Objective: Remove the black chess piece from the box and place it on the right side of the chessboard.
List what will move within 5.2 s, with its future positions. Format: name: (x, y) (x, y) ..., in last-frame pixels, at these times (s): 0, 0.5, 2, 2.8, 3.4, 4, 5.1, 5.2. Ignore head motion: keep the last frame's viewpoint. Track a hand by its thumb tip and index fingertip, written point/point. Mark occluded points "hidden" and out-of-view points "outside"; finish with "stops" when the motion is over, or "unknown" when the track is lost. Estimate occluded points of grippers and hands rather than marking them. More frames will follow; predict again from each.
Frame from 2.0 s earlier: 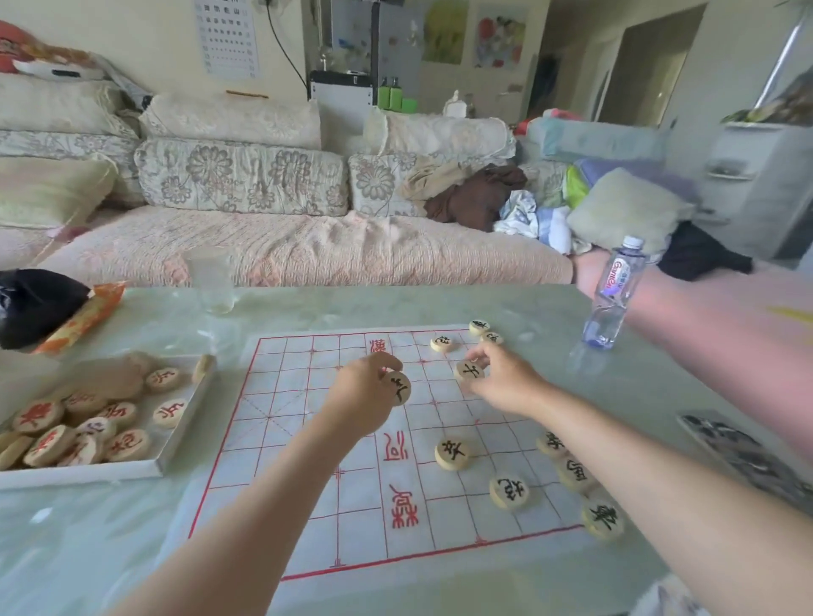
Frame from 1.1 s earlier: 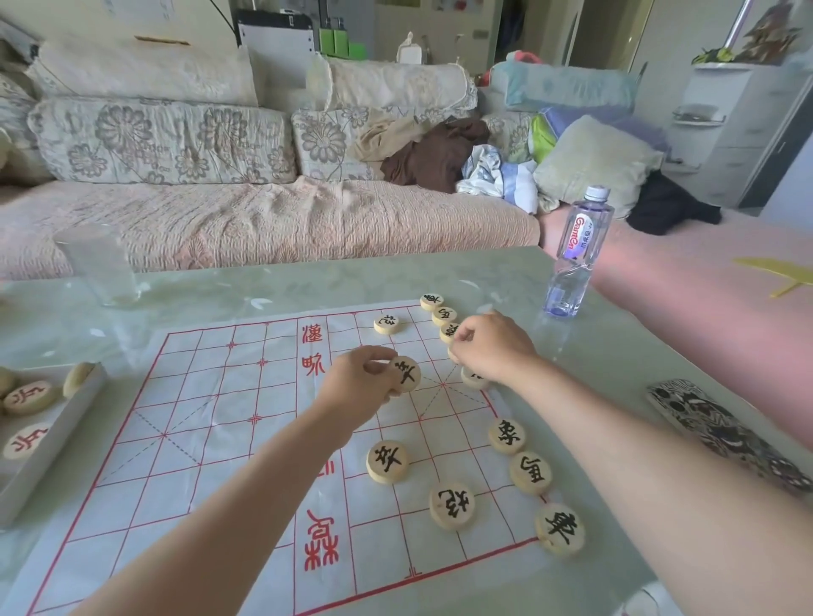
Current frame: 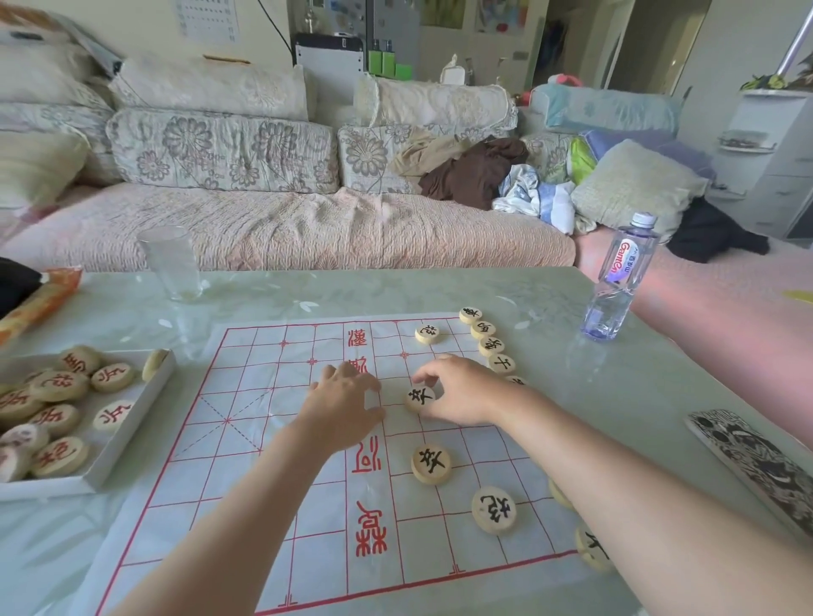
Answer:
black soldier chess piece: hidden hidden outside outside outside outside outside (62, 386)
black soldier chess piece: hidden hidden hidden hidden hidden hidden (77, 385) (146, 379)
left hand: (387, 404)/(382, 379) (307, 389)/(303, 376) outside outside outside outside (10, 410)/(3, 374) (79, 399)/(67, 364)
right hand: (415, 406)/(412, 378) (370, 384)/(366, 369) outside outside outside outside (29, 404)/(57, 376) (102, 400)/(125, 375)

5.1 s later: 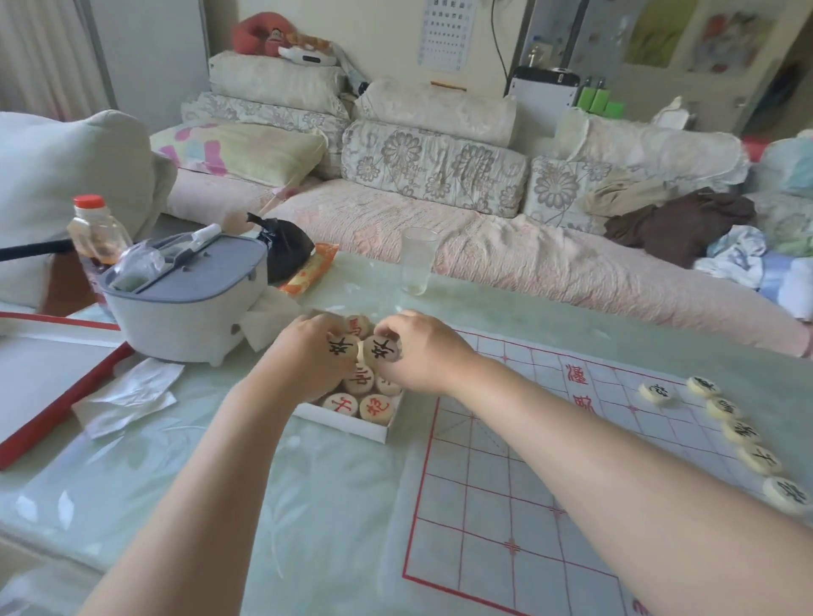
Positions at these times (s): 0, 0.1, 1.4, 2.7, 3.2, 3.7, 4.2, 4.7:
black soldier chess piece: (339, 345) (382, 349) (600, 406) (632, 362) (610, 366) stops
black soldier chess piece: (381, 349) (432, 361) (641, 407) stops
left hand: (355, 357)/(349, 327) (401, 365)/(390, 333) (624, 429)/(611, 392) (586, 382)/(575, 362) (587, 375)/(575, 358) (465, 332)/(461, 319) (312, 346)/(327, 333) (305, 356)/(335, 322)
right hand: (368, 356)/(376, 339) (418, 371)/(424, 353) (639, 407)/(639, 398) (627, 364)/(636, 356) (612, 362)/(612, 350) (484, 336)/(478, 327) (345, 341)/(325, 324) (370, 347)/(362, 346)

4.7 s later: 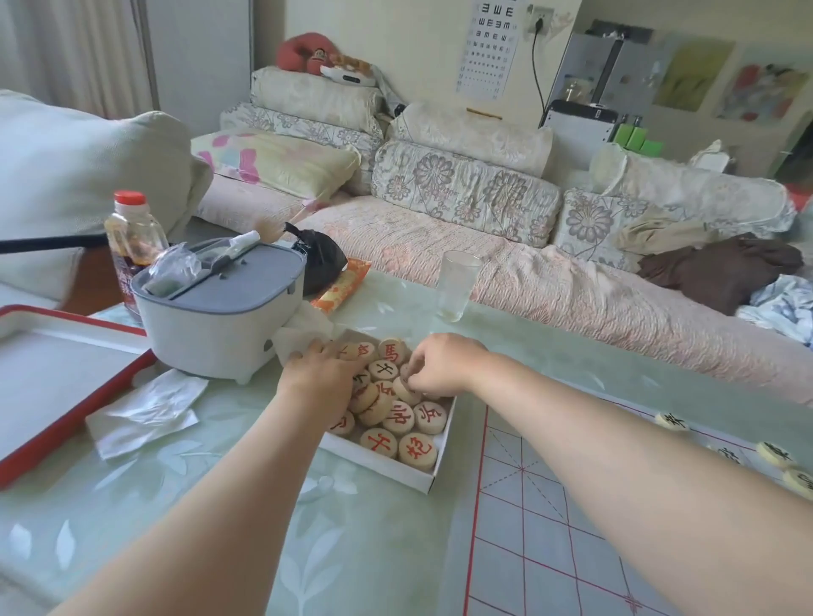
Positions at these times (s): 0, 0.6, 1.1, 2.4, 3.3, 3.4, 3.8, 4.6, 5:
black advisor chess piece: (382, 370) (390, 355) (398, 342) outside hidden hidden hidden outside outside
black soldier chess piece: hidden (349, 376) (355, 357) (804, 555) outside outside outside outside outside
left hand: (341, 381)/(375, 346) (338, 377)/(339, 354) (364, 363)/(341, 333) outside outside outside outside outside (723, 609)/(701, 562)
right hand: (413, 377)/(402, 376) (379, 364)/(390, 351) (377, 349)/(398, 338) outside outside outside outside outside outside

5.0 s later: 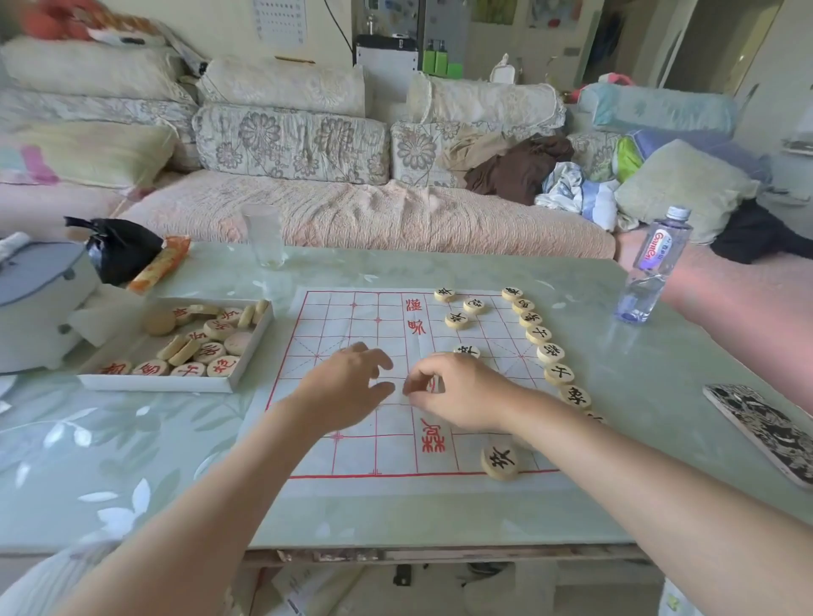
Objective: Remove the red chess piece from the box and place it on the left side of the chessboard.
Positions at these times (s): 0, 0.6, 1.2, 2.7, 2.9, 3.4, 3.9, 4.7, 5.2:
red soldier chess piece: hidden hidden (217, 323) (379, 397) stops
red chariot chess piece: hidden hidden hidden (337, 349) (344, 349) (361, 349) (292, 405) (245, 472) (245, 472)
left hand: (395, 380)/(394, 362) (130, 335)/(137, 325) (172, 339)/(166, 322) (344, 365)/(347, 334) (351, 366)/(354, 334) (357, 348)/(353, 340) (260, 347)/(270, 347) (186, 367)/(190, 360) (171, 360)/(176, 345)
right hand: (409, 395)/(406, 394) (229, 318)/(217, 318) (211, 332)/(214, 327) (376, 412)/(364, 381) (366, 372)/(366, 352) (357, 358)/(361, 333) (270, 420)/(274, 386) (201, 379)/(198, 371) (224, 369)/(233, 361)

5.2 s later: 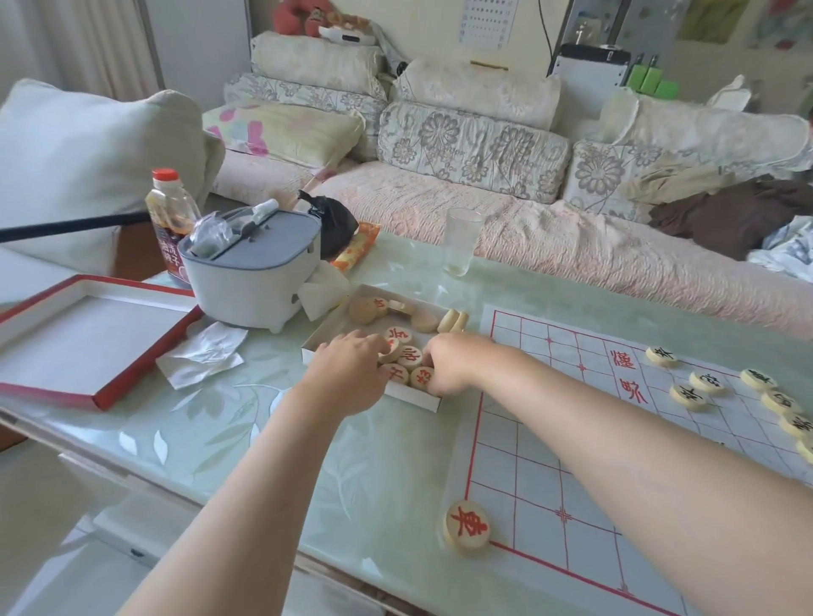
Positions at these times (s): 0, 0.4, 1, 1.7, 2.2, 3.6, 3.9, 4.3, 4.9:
red cannon chess piece: (423, 377) (413, 342) (377, 338) (436, 344) (488, 364) (558, 332) (550, 338) stops
red general chess piece: (408, 356) (409, 355) (410, 355) (497, 352) (490, 384) stops
left hand: (389, 360)/(390, 343) (422, 338)/(416, 320) (377, 332)/(387, 322) (455, 355)/(443, 322) (503, 384)/(503, 348) (511, 380)/(510, 372) (506, 368)/(509, 346) (414, 343)/(422, 325) (377, 349)/(383, 327)
right hand: (432, 383)/(436, 375) (407, 360)/(404, 331) (405, 361)/(406, 333) (493, 357)/(504, 342) (511, 358)/(502, 353) (550, 332)/(562, 330) (550, 328)/(548, 330) (463, 320)/(446, 319) (400, 339)/(389, 318)

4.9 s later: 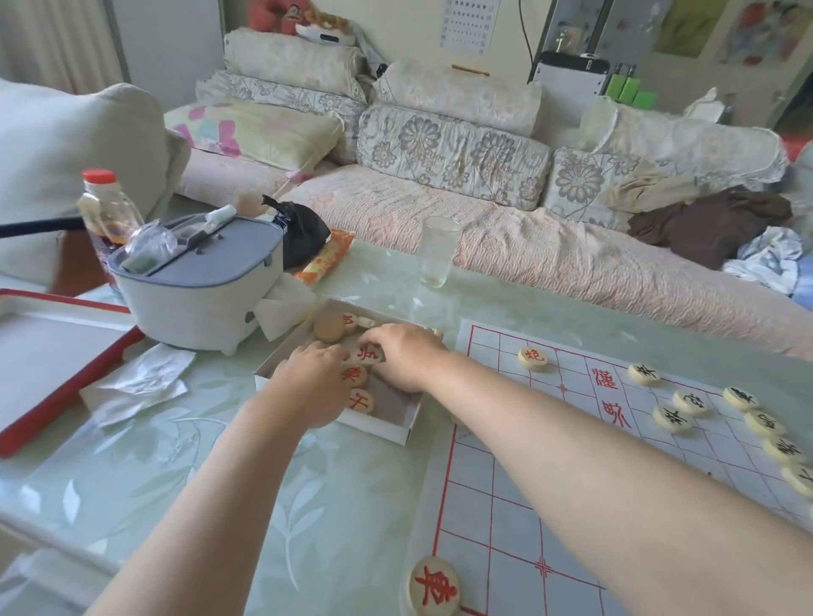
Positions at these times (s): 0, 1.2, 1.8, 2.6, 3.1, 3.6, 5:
red soldier chess piece: (368, 354) (319, 331) (375, 332) (443, 345) (499, 366) (586, 436) hidden
red chariot chess piece: (352, 373) (350, 374) (446, 318) (478, 324) stops
left hand: (339, 374)/(348, 348) (315, 347)/(324, 308) (383, 337)/(379, 316) (449, 342)/(443, 329) (518, 365)/(490, 356) (476, 404)/(485, 398) (365, 362)/(368, 344)
right hand: (368, 361)/(356, 337) (345, 374)/(343, 353) (437, 317)/(446, 309) (478, 317)/(471, 312) (491, 389)/(497, 354) (585, 450)/(591, 431) (389, 367)/(388, 341)

